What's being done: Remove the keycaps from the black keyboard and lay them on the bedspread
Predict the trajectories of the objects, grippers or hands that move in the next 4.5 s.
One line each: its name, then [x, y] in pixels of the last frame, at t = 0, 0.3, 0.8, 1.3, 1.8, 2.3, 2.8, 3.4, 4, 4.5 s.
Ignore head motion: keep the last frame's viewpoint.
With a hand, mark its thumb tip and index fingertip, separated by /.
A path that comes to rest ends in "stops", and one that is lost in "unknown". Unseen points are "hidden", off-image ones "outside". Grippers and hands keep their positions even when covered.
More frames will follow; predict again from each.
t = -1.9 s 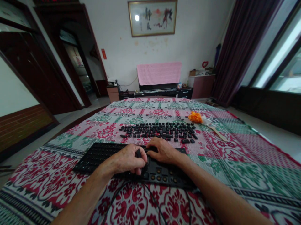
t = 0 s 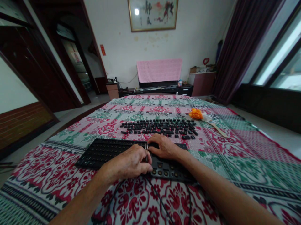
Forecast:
wire keycap puller: [145, 156] [145, 158] [141, 154] [136, 147] [133, 137] [137, 141] [131, 137] [129, 135] [123, 132] [125, 133]
black keycap: hidden hidden hidden [144, 163] [145, 146] [149, 146] [158, 127] [159, 138] [159, 138] [162, 139]
left hand: [150, 168]/[151, 167] [149, 170]/[151, 169] [148, 160]/[148, 160] [144, 150]/[143, 150] [144, 141]/[143, 141] [144, 145]/[147, 142] [140, 139]/[140, 136] [138, 135]/[137, 133] [133, 132]/[133, 130] [135, 133]/[133, 132]
right hand: [151, 148]/[148, 146] [151, 148]/[148, 146] [151, 148]/[148, 145] [151, 145]/[146, 144] [152, 147]/[147, 147] [156, 147]/[151, 149] [162, 129]/[158, 127] [163, 137]/[160, 138] [163, 138]/[162, 140] [170, 127]/[168, 128]

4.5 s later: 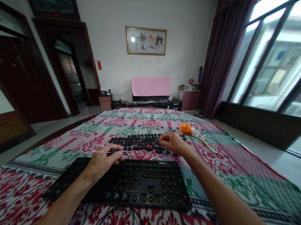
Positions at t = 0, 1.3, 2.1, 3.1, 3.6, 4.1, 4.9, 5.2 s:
wire keycap puller: [113, 151] [118, 158] [119, 159] [117, 158] stops
left hand: [124, 151]/[123, 148] [127, 159]/[128, 156] [127, 159]/[128, 157] [126, 157]/[127, 155] [126, 158]/[128, 156] [126, 158]/[128, 156] [126, 157]/[127, 155] [126, 157]/[126, 154]
right hand: [162, 143]/[160, 144] [173, 138]/[168, 138] [158, 152]/[156, 151] [163, 146]/[161, 148] [160, 152]/[157, 151] [160, 153]/[160, 152] [161, 156]/[160, 153] [160, 153]/[158, 153]

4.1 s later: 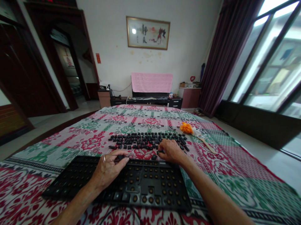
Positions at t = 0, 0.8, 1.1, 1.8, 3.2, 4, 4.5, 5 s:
right hand: [161, 153]/[161, 151] [162, 156]/[160, 153] [160, 153]/[158, 152] [157, 154]/[153, 152] [162, 153]/[161, 151] [158, 155]/[155, 151] [156, 152]/[156, 152] unknown

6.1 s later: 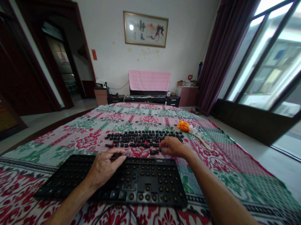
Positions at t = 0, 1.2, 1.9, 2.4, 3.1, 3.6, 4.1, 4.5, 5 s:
black keyboard: [115, 179] [118, 182] [132, 182] stops
wire keycap puller: [116, 156] [114, 173] [125, 179] [131, 180] [133, 183] [133, 186] [130, 176] [129, 180] [140, 185]
left hand: [124, 156]/[125, 154] [119, 185]/[122, 181] [134, 193]/[136, 190] [137, 194]/[140, 191] [139, 195]/[141, 191] [142, 198]/[141, 196] [138, 186]/[138, 185] [135, 194]/[137, 189] [144, 197]/[143, 194]
right hand: [165, 151]/[160, 148] [137, 163]/[132, 163] [151, 163]/[143, 163] [139, 163]/[136, 162] stops

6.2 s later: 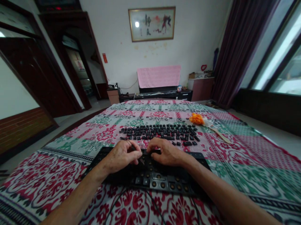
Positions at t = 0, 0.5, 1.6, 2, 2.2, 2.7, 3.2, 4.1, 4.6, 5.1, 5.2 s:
wire keycap puller: [134, 151] [133, 148] [134, 146] [133, 144] [132, 144] [130, 150] [138, 166] [141, 164] [141, 167] [140, 161] [136, 157]
black keycap: [142, 157] [144, 156] [162, 138] [155, 142] [156, 143] hidden hidden hidden hidden hidden hidden
left hand: [141, 154]/[141, 154] [143, 150]/[142, 151] [142, 149]/[143, 148] [140, 147]/[142, 146] [140, 146]/[141, 146] [140, 156]/[142, 153] [143, 176]/[148, 173] [148, 173]/[147, 174] [146, 180]/[148, 181] [146, 170]/[145, 170] [143, 164]/[142, 166]
right hand: [154, 154]/[148, 154] [151, 158]/[148, 159] [165, 138]/[162, 139] [157, 142]/[156, 143] [159, 143]/[156, 143] [155, 143]/[157, 147] [148, 152]/[146, 152] [148, 152]/[147, 151] [149, 152]/[146, 151] [150, 152]/[147, 151] [152, 153]/[148, 154]

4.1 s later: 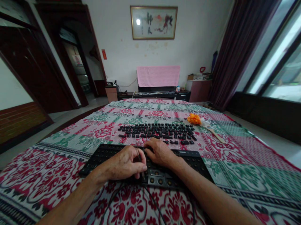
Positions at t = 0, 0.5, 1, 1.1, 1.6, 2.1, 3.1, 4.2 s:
black keyboard: [146, 166] [146, 166] [146, 166] [146, 166] [146, 166] [146, 166] [146, 167] [161, 169]
wire keycap puller: [140, 161] [140, 164] [139, 158] [135, 154] [130, 148] [127, 144] [124, 142] [138, 160]
black keycap: [144, 179] [144, 177] [143, 175] [142, 174] [142, 171] [152, 132] hidden hidden
left hand: [146, 169]/[146, 171] [145, 176]/[146, 177] [145, 166]/[143, 167] [142, 161]/[141, 163] [137, 153]/[136, 154] [135, 147]/[134, 148] [133, 144]/[131, 146] [146, 169]/[147, 168]
right hand: [147, 150]/[145, 149] [147, 150]/[145, 149] [149, 149]/[145, 148] [150, 151]/[147, 151] [147, 175]/[144, 173] [154, 134]/[155, 137] [146, 150]/[144, 147] [149, 151]/[145, 148]

